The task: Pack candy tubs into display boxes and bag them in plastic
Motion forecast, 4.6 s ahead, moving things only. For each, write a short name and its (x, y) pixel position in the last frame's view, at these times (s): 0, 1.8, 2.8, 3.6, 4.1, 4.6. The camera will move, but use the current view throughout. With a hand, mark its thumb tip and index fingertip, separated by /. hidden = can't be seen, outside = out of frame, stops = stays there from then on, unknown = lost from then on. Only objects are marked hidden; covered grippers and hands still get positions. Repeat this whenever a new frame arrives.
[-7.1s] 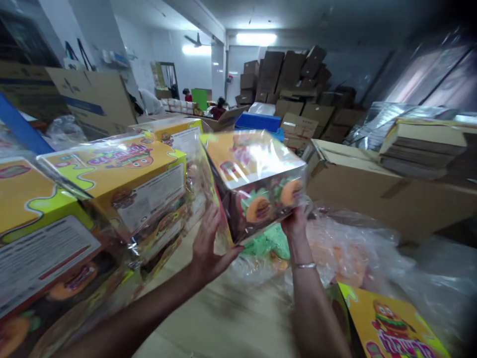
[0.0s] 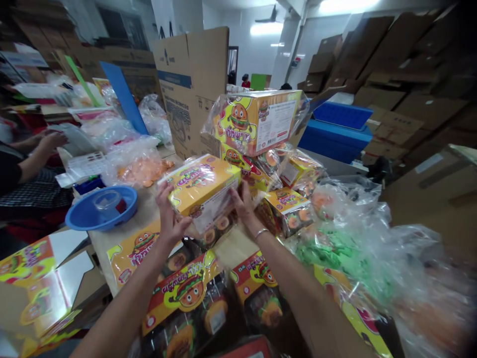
bagged yellow burger candy box: (203, 192) (206, 203) stops
bagged yellow burger candy box: (188, 306) hidden (70, 346) (95, 281) (100, 292) (138, 257)
right hand: (232, 189)/(233, 183) (144, 297)/(148, 278) (141, 289)/(158, 253) (149, 266)/(159, 235) (122, 321)/(145, 281) (137, 307)/(139, 293)

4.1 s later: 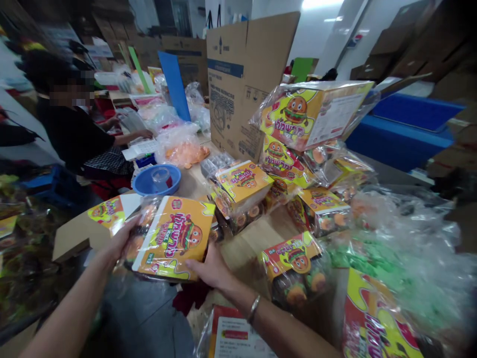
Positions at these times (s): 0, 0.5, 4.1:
bagged yellow burger candy box: (170, 239) (194, 220) (186, 215)
bagged yellow burger candy box: (294, 270) (294, 270) (247, 159)
left hand: (146, 217)/(155, 223) (199, 195)/(185, 183) (244, 199)/(234, 192)
right hand: (184, 263)/(196, 240) (193, 256)/(193, 247) (268, 158)/(263, 143)

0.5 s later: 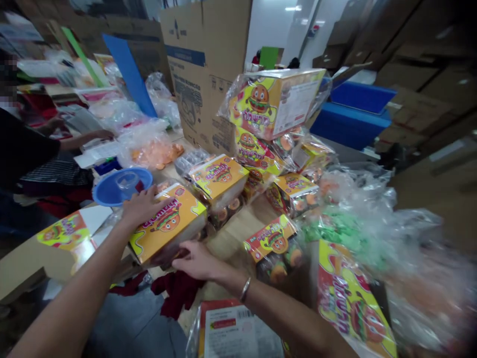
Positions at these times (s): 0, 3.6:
bagged yellow burger candy box: (167, 225) (157, 221)
bagged yellow burger candy box: (274, 250) (209, 155)
left hand: (171, 197)/(153, 187) (219, 194)/(209, 189)
right hand: (170, 262)/(170, 253) (236, 150)/(230, 135)

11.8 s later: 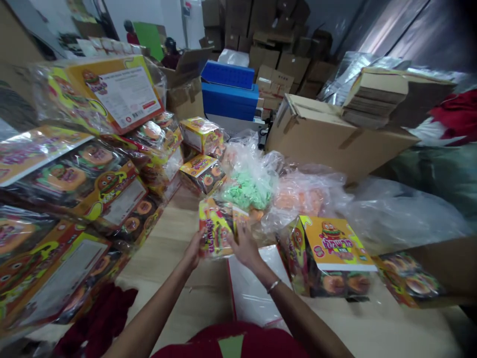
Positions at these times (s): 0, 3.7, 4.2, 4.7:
bagged yellow burger candy box: (222, 229) hidden (33, 125) (33, 125)
red-edged box with white label: (257, 288) (256, 280) (189, 296) (186, 301)
left hand: (208, 230)/(211, 229) (237, 263)/(229, 255) (162, 273)/(178, 272) (147, 301)/(156, 295)
right hand: (228, 236)/(234, 220) (278, 271)/(287, 261) (163, 357)/(163, 333) (110, 344)/(98, 353)

